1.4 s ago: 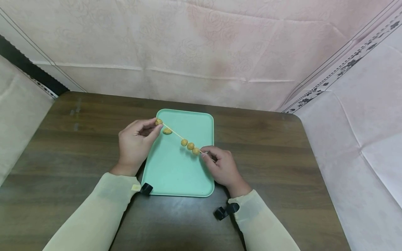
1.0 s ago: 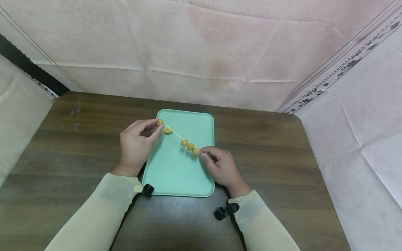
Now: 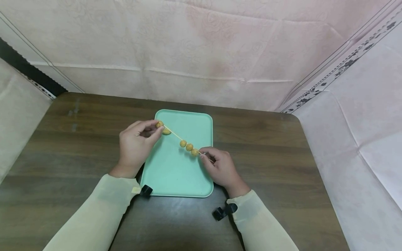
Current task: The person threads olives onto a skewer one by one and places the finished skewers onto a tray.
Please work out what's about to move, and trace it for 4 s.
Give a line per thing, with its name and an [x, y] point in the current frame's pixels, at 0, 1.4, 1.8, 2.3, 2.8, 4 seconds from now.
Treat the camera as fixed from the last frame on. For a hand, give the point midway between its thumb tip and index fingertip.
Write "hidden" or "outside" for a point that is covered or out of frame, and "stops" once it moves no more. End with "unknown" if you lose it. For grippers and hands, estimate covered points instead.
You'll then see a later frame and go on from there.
wooden skewer with olives: [183, 144] [184, 142] [184, 142] [184, 143] [189, 137] [192, 135]
yellow-green olive: [160, 124] [176, 134] [177, 134] [178, 136] [183, 131] [186, 130]
left hand: [160, 126] [176, 136] [177, 136] [178, 137] [172, 131] [164, 134]
right hand: [198, 154] [195, 154] [196, 154] [196, 155] [202, 149] [205, 146]

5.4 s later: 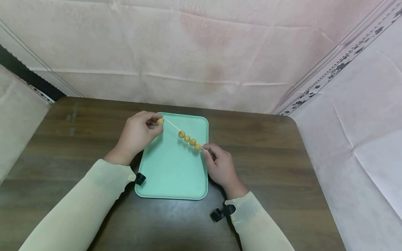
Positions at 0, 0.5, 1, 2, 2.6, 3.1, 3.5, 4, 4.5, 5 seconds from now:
wooden skewer with olives: [187, 139] [186, 139] [184, 142] stops
yellow-green olive: [182, 135] [181, 135] [178, 138] [177, 140] [177, 141] [176, 141] [176, 141] [176, 140] stops
yellow-green olive: [160, 121] [159, 120] [155, 122] [156, 125] [158, 127] [159, 129] [161, 129] [164, 130] stops
left hand: [160, 122] [160, 120] [155, 123] [156, 126] [158, 130] [160, 130] [161, 132] [163, 133] [164, 129] [163, 129]

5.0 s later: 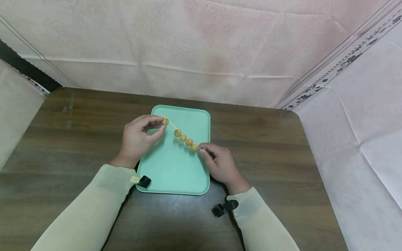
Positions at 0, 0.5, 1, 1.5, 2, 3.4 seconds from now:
wooden skewer with olives: [183, 138] [183, 137] [183, 138] [184, 138] [183, 138] [194, 130]
yellow-green olive: [178, 132] [178, 133] [178, 133] [178, 133] [178, 133] [191, 125]
yellow-green olive: [165, 121] [165, 121] [168, 124] [173, 128] [173, 129] [188, 120]
left hand: [163, 123] [164, 123] [166, 127] [170, 131] stops
right hand: [197, 150] [197, 150] [197, 150] [197, 150] [197, 150] [206, 152]

